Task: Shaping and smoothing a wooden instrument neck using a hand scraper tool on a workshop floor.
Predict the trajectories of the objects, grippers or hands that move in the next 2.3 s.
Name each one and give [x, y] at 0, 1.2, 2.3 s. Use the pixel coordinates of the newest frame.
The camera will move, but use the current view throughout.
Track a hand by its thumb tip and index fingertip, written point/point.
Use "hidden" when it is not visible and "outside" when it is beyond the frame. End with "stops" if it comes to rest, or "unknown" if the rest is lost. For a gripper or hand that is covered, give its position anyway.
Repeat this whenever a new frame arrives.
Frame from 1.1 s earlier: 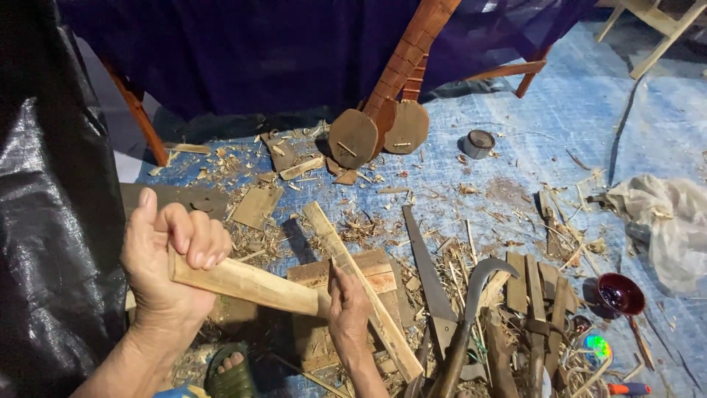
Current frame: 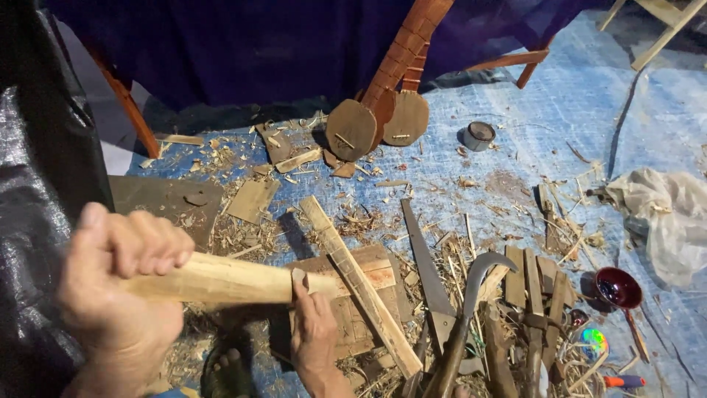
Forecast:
pale tapered wooden instrument neck: [226, 280] [218, 276] [250, 275]
small flat hand scraper: [299, 280] [307, 286] [389, 275]
left hand: [103, 218]/[122, 272] [87, 216]/[109, 258] [187, 230]/[193, 222]
right hand: [299, 302]/[298, 277] [312, 300]/[309, 290] [382, 289]/[375, 287]

